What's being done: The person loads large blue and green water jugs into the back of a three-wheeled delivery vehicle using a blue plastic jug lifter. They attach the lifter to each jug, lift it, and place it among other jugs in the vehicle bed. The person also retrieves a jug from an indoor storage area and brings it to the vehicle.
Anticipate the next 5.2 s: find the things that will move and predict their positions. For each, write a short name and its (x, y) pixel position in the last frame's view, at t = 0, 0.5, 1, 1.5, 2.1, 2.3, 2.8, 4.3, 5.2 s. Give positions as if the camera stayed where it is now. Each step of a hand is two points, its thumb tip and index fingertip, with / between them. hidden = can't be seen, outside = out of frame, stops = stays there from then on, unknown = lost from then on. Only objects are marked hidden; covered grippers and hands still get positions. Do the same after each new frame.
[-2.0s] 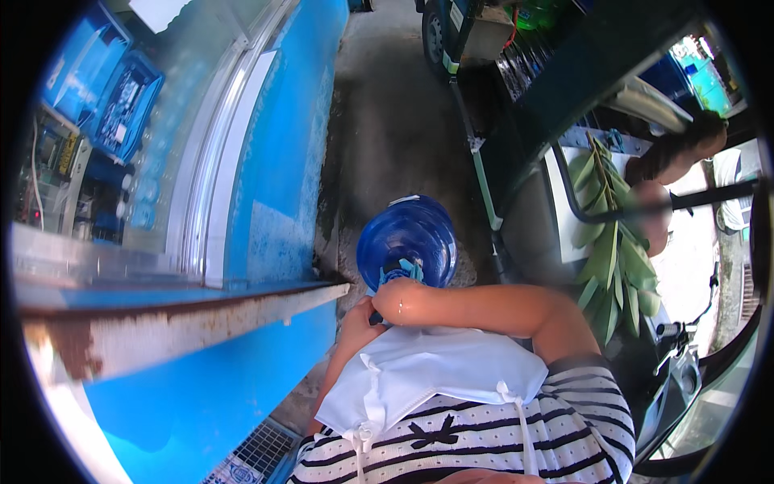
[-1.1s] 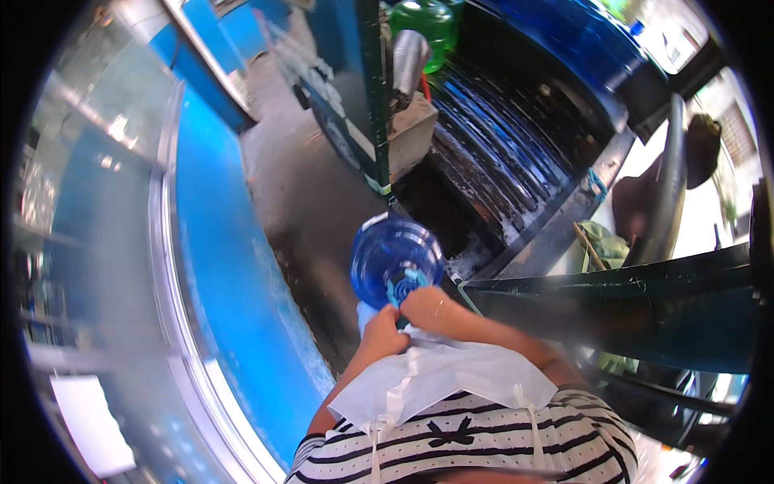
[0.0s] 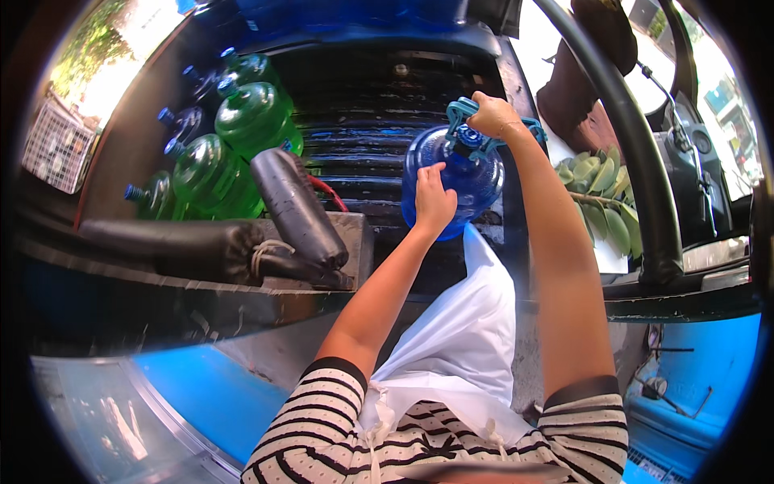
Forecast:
large blue water jug: (453, 179) (458, 168) (453, 162) (450, 152) (448, 146) (444, 144) (444, 170) (490, 14) outside
light blue plastic jug lifter: (479, 128) (459, 151) (456, 152) (449, 159) (467, 149) (471, 146) (477, 156) outside outside
left hand: (446, 191)/(442, 166) (456, 133)/(454, 125) (455, 134)/(458, 139) (454, 152)/(442, 143) (453, 148)/(466, 127) (459, 158)/(467, 146) (469, 168)/(470, 167) outside outside/(457, 5)
right hand: (468, 121)/(477, 103) (486, 119)/(489, 108) (472, 116)/(473, 101) (464, 133)/(464, 113) (470, 151)/(465, 160) (473, 146)/(466, 164) (467, 174)/(471, 182) outside outside

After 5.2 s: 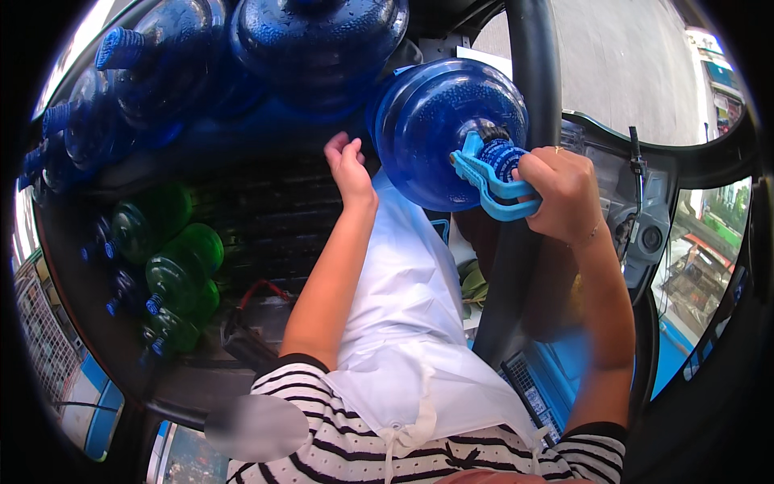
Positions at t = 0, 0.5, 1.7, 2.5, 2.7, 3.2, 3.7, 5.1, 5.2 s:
large blue water jug: (447, 133) (445, 97) (452, 86) (472, 82) (466, 81) (458, 81) (454, 93) stops
light blue plastic jug lifter: (490, 179) (515, 72) (513, 79) (502, 100) (502, 94) (533, 115) (498, 87) stops
left hand: (350, 137)/(348, 132) (371, 127)/(396, 110) (376, 121)/(382, 123) (425, 92)/(393, 66) (491, 58)/(465, 28) (523, 90)/(522, 80) (420, 126)/(404, 105) (267, 310)/(269, 302) (279, 318)/(283, 310)
right hand: (523, 183)/(534, 182) (547, 54)/(562, 55) (559, 64)/(546, 37) (530, 152)/(574, 129) (523, 146)/(557, 117) (513, 156)/(548, 122) (523, 146)/(546, 119) (215, 280)/(230, 286) (231, 285)/(242, 293)

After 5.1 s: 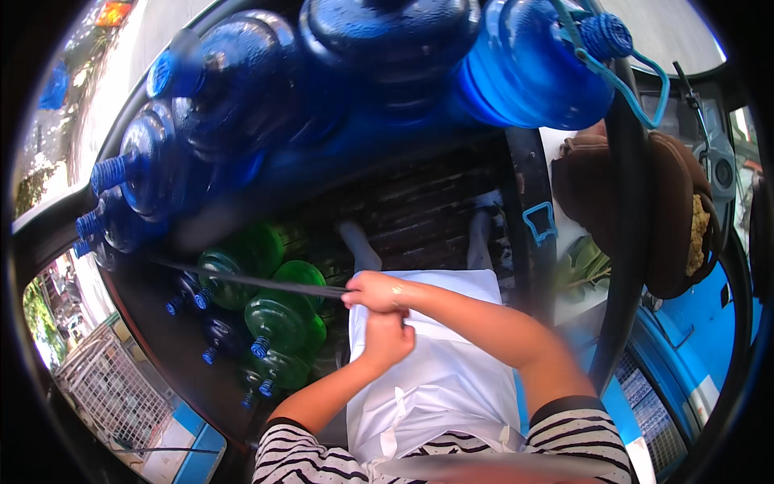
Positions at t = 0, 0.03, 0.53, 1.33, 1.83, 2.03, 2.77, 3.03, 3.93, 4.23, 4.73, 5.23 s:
black rubber strap: (302, 288) (317, 293) (476, 352) (441, 265) (481, 202) (480, 199) (448, 181) (593, 33) (586, 39) (578, 38) (584, 37) (576, 38)
left hand: (403, 324)/(405, 315) (418, 329)/(421, 320) (472, 363)/(473, 330) (561, 219)/(551, 244) (577, 171)/(567, 184) (582, 152)/(575, 152) (541, 171)/(537, 160) (544, 169)/(543, 164) (567, 184)/(584, 190) outside (595, 33)/(579, 24) (578, 25)/(574, 23)
right hand: (340, 302)/(356, 306) (359, 304)/(373, 311) (578, 349)/(575, 353) (648, 125)/(647, 116) (603, 125)/(605, 136) (591, 137)/(594, 149) (581, 87)/(579, 101) (586, 35)/(577, 42) (595, 40)/(582, 42) (588, 41)/(575, 41) (590, 36)/(579, 34) (585, 30)/(580, 29)

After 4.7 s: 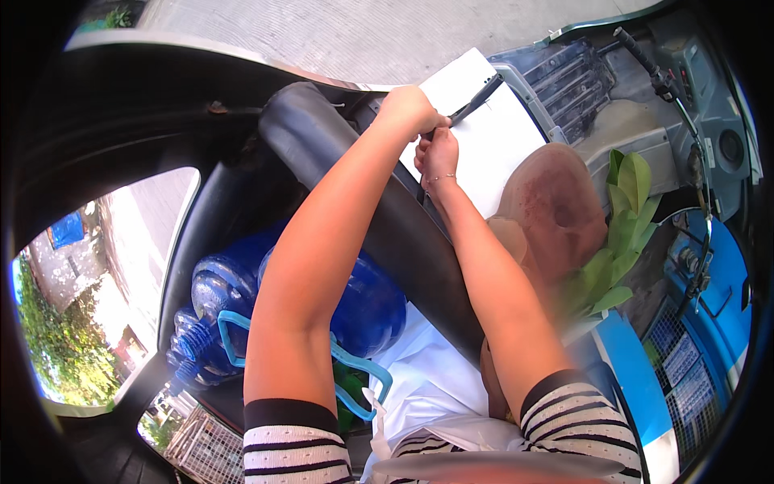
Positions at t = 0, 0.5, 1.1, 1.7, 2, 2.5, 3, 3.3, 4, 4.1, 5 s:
black rubber strap: (428, 136) (418, 147) (430, 180) (436, 180) (448, 178) (438, 166) (452, 120) (455, 123) (478, 135) (477, 136) (480, 157)
left hand: (441, 119)/(412, 122) (420, 113)/(415, 111) (407, 128)/(399, 130) (442, 138)/(433, 146) (450, 162)/(455, 173) (447, 167)/(438, 186) (462, 140)/(456, 165) (467, 142)/(457, 167) (469, 162)/(463, 171) (470, 160)/(461, 167) (473, 150)/(472, 159)
right hand: (444, 117)/(423, 132) (428, 119)/(419, 127) (439, 137)/(437, 142) (453, 109)/(451, 110) (468, 89)/(468, 93) (444, 113)/(440, 113) (451, 95)/(448, 94) (484, 108)/(474, 99) (475, 145)/(469, 130) (474, 144)/(469, 128) (489, 148)/(491, 147)

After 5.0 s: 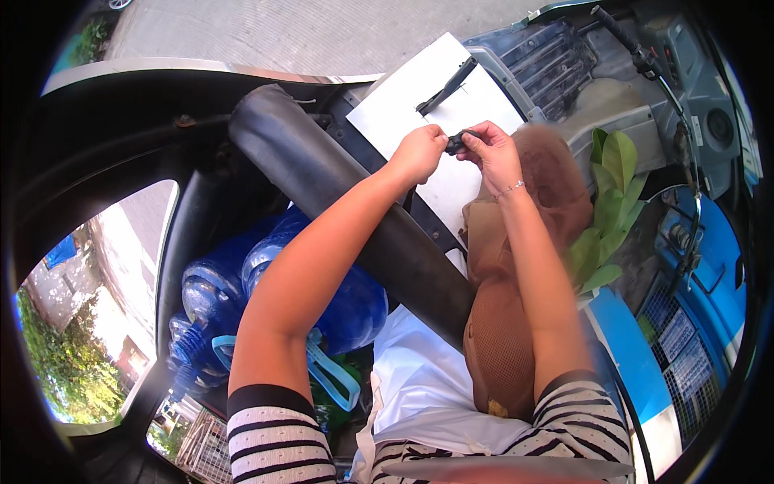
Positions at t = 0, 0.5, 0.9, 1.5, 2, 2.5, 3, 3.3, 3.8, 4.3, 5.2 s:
black rubber strap: (453, 144) (433, 152) (428, 161) (436, 198) (361, 286) (294, 366) (321, 337) (335, 360) (347, 371) (328, 321) (310, 329)
left hand: (445, 137)/(446, 146) (427, 146)/(425, 153) (428, 152)/(422, 158) (415, 150)/(433, 142) (345, 395)/(351, 390) (386, 318)/(385, 302) (381, 303)/(375, 298) (395, 330)/(390, 328) (350, 378)/(340, 366) (380, 314)/(381, 314) (313, 340)/(309, 339)
right hand: (462, 134)/(464, 133) (443, 148)/(443, 141) (439, 150)/(438, 151) (430, 185)/(436, 190) (444, 237)/(452, 234) (450, 173)/(459, 171) (445, 331)/(440, 327) (408, 310)/(398, 302) (440, 321)/(428, 327) (471, 196)/(467, 199) (407, 234)/(404, 235)

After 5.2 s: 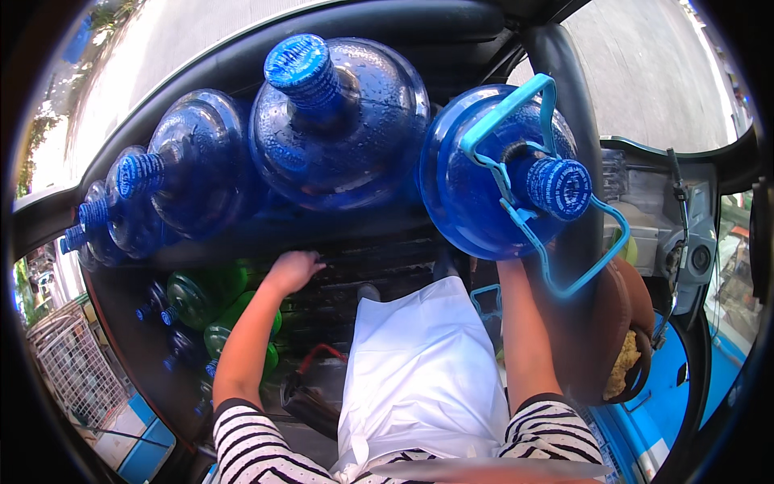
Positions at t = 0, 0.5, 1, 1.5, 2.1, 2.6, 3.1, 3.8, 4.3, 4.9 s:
black rubber strap: (339, 252) (369, 286) (360, 261) (359, 272) hidden hidden hidden hidden hidden hidden
left hand: (329, 268)/(317, 266) (470, 277)/(457, 286) (450, 252)/(449, 240) (382, 163)/(395, 172) (521, 125)/(523, 114) (492, 125)/(475, 122) (489, 120)/(470, 116) (486, 120)/(465, 122) (498, 119)/(481, 118) (491, 121)/(489, 121)
right hand: (517, 204)/(509, 206) (551, 193)/(544, 195) (557, 182)/(552, 183) (539, 202)/(535, 203) (503, 218)/(500, 219) (460, 226)/(458, 227) (396, 261)/(397, 260) (399, 278)/(399, 275) (584, 122)/(575, 111) (505, 135)/(501, 137)

